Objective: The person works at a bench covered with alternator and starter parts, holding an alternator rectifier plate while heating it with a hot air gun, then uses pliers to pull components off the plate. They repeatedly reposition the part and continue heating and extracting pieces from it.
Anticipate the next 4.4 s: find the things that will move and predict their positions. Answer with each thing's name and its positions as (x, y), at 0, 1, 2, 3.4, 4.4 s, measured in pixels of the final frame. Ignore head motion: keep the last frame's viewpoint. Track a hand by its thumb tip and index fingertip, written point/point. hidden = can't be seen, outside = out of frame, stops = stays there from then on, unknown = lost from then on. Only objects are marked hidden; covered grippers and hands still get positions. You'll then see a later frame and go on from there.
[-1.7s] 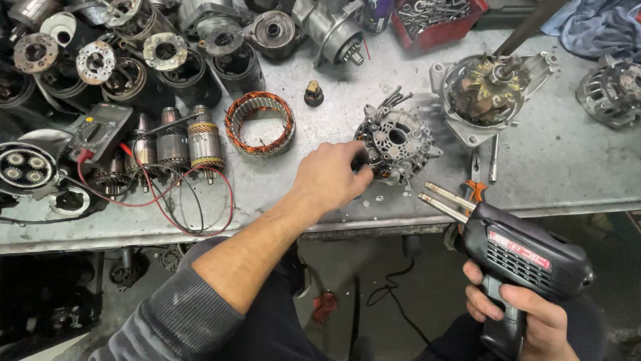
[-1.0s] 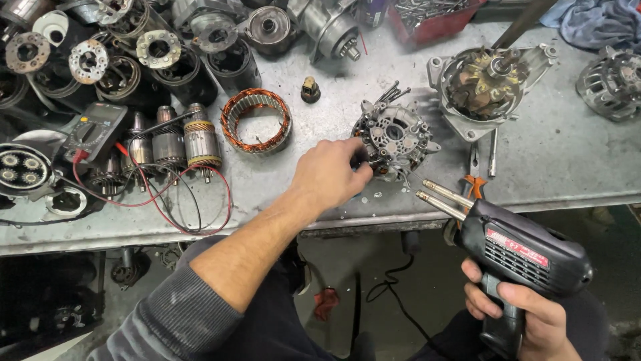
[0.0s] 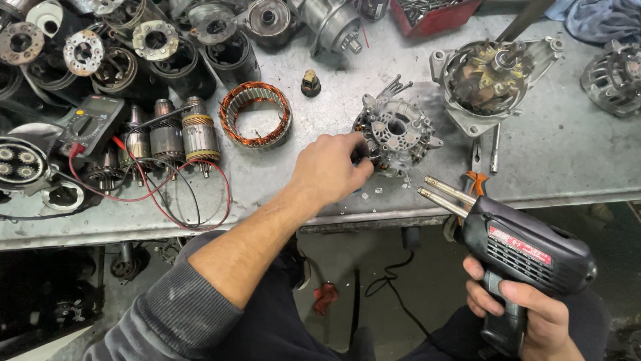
black soldering gun with red label: (518, 251) (521, 253) (514, 260) (509, 260) (511, 252)
right hand: (509, 289)/(480, 234) (514, 295)/(490, 227) (495, 298)/(466, 254) (488, 297)/(469, 253) (496, 292)/(470, 256)

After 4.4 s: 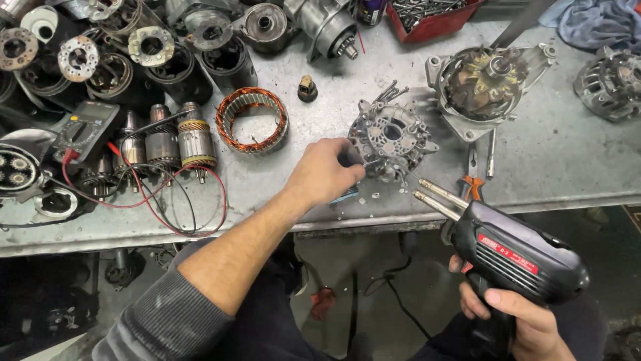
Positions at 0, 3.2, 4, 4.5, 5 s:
black soldering gun with red label: (509, 257) hidden hidden (579, 246) (578, 261)
alternator housing with rectifier plate: (390, 140) (390, 140) (394, 131) (380, 129) (379, 130)
blue spool of solder wire: (345, 195) hidden hidden (295, 178) (295, 178)
left hand: (357, 171)/(353, 164) (302, 151)/(295, 136) (370, 174)/(363, 93) (328, 128)/(358, 83) (319, 156)/(308, 127)

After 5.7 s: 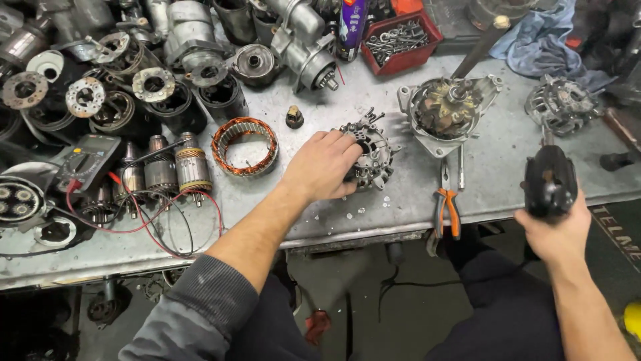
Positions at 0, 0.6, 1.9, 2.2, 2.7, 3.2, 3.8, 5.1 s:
black soldering gun with red label: (550, 180) (508, 167) stops
orange-handled needle-nose pliers: (446, 196) (446, 196) (452, 213) (430, 200) (423, 193) (415, 191) (416, 195) (432, 213)
left hand: (352, 186)/(349, 160) (352, 184)/(343, 169) (347, 194)/(371, 116) (348, 195)/(354, 104) (350, 193)/(353, 108) (349, 192)/(354, 110) (356, 189)/(354, 112) (359, 177)/(354, 122)
right hand: (516, 209)/(549, 176) (502, 192)/(532, 152) (448, 228)/(447, 205) (429, 213)/(426, 191) (428, 204)/(430, 194) (417, 204)/(426, 193) (410, 206)/(413, 211) (428, 227)/(431, 221)

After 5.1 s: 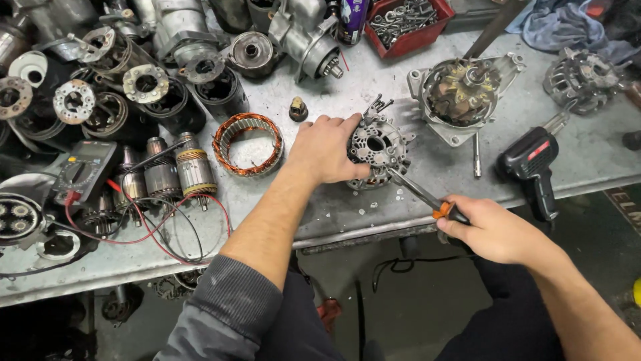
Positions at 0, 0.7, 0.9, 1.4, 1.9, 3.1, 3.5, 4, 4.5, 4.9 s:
orange-handled needle-nose pliers: (443, 210) (438, 204) (430, 202) (430, 200) (428, 215) (409, 214) (405, 209) (407, 231) (445, 223) (443, 180)
left hand: (363, 175)/(356, 115) (364, 170)/(368, 125) (364, 171)/(368, 125) (365, 174)/(367, 127) (366, 173)/(365, 127) (365, 173)/(365, 130) (366, 175)/(364, 133) (366, 175)/(363, 130) (367, 173)/(366, 125) (320, 147)/(299, 142)
right hand: (438, 225)/(442, 218) (436, 218)/(442, 208) (426, 215)/(434, 211) (423, 214)/(432, 221) (425, 226)/(426, 234) (424, 209)/(403, 229) (419, 204)/(398, 220) (412, 234)/(394, 249) (441, 233)/(435, 235) (444, 197)/(463, 182)

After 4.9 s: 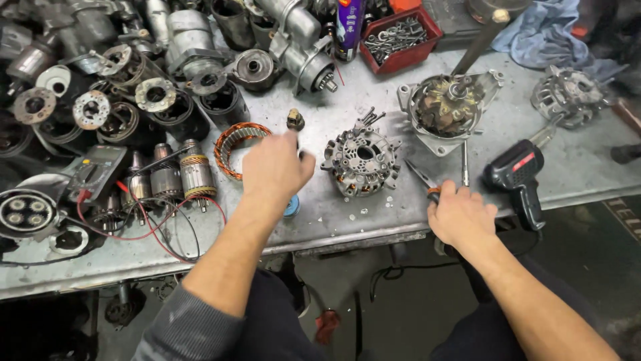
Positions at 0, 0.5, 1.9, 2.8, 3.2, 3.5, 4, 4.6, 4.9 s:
black soldering gun with red label: (516, 169) (516, 169) (519, 162) (537, 168) (600, 214) (507, 236) (503, 243) (491, 242) (493, 243)
orange-handled needle-nose pliers: (433, 191) (428, 177) (426, 184) stops
blue spool of solder wire: (289, 206) (299, 194) (297, 202) (303, 200) (316, 203) (322, 208) (338, 215) stops
left hand: (309, 159)/(291, 154) (312, 206)/(283, 192) (336, 166)/(315, 134) (303, 188)/(304, 188) (319, 174)/(324, 183) (324, 184)/(325, 189) (339, 187)/(341, 192) (343, 188)/(345, 194) (343, 189)/(344, 196)
right hand: (431, 207)/(450, 192) (436, 189)/(458, 168) (502, 189)/(518, 171) (528, 200)/(568, 158) (587, 261)/(571, 186) (501, 274)/(468, 231) (499, 290)/(459, 245) (489, 284)/(447, 229) (485, 288)/(446, 231)

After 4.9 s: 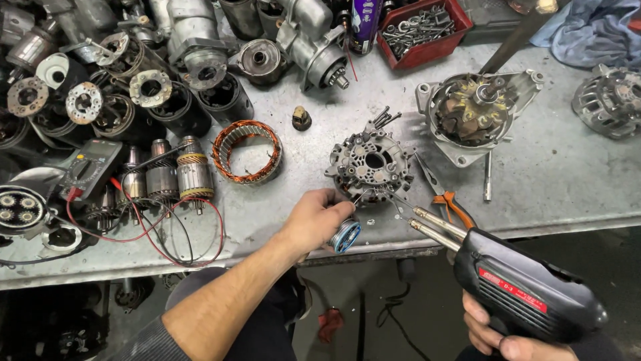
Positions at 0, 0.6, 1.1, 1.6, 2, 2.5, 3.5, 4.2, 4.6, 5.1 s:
black soldering gun with red label: (518, 289) (513, 290) (508, 291) (509, 290) (510, 290) (509, 288) (509, 287) (510, 287) (507, 284) (510, 277)
right hand: (505, 350)/(464, 269) (500, 352)/(465, 269) (489, 356)/(460, 270) (495, 350)/(464, 269) (492, 353)/(458, 278) (492, 348)/(459, 274) (492, 349)/(460, 268) (497, 345)/(458, 270) (496, 341)/(463, 259) (507, 333)/(461, 252)

